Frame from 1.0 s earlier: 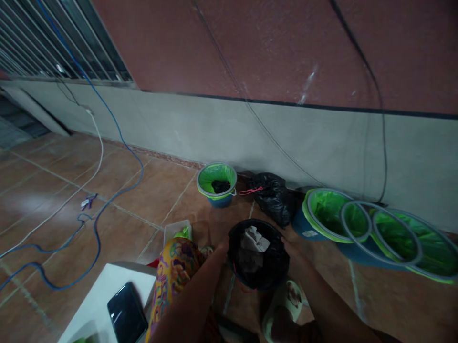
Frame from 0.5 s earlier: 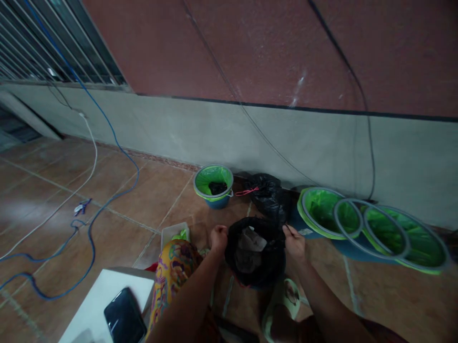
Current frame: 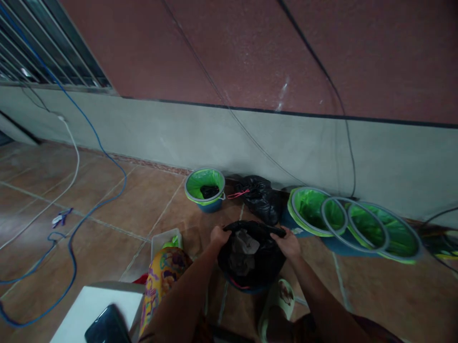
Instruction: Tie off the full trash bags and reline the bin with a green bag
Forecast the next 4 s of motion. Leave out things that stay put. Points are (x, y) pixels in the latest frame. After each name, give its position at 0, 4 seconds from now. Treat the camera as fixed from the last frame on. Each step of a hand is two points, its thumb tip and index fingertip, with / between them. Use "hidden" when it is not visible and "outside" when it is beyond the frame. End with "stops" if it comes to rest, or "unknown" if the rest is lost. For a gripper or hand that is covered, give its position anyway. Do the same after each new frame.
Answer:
right hand: (274, 233)/(278, 228) (243, 221)/(241, 223)

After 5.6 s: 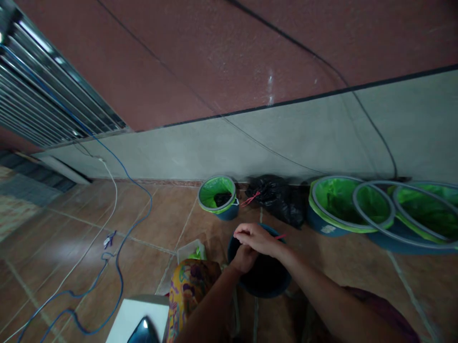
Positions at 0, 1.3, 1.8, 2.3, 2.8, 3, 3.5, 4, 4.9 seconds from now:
black trash bag with red drawstring: (263, 270) (261, 268) (262, 268) (261, 269) (261, 267) (261, 267) (260, 261) (259, 260) (260, 268)
left hand: (259, 249)/(260, 245) (246, 241)/(251, 243) (246, 241)/(245, 242) (242, 238)/(242, 242) (243, 239)/(243, 243) (243, 239)/(243, 244) (239, 237)/(242, 246) (236, 239)/(236, 247) (248, 240)/(249, 248)
right hand: (236, 237)/(235, 242) (247, 239)/(242, 242) (247, 240)/(244, 245) (246, 231)/(244, 235) (248, 235)/(246, 240) (246, 232)/(246, 237) (250, 213)/(256, 224) (257, 212)/(258, 220) (247, 242)/(239, 238)

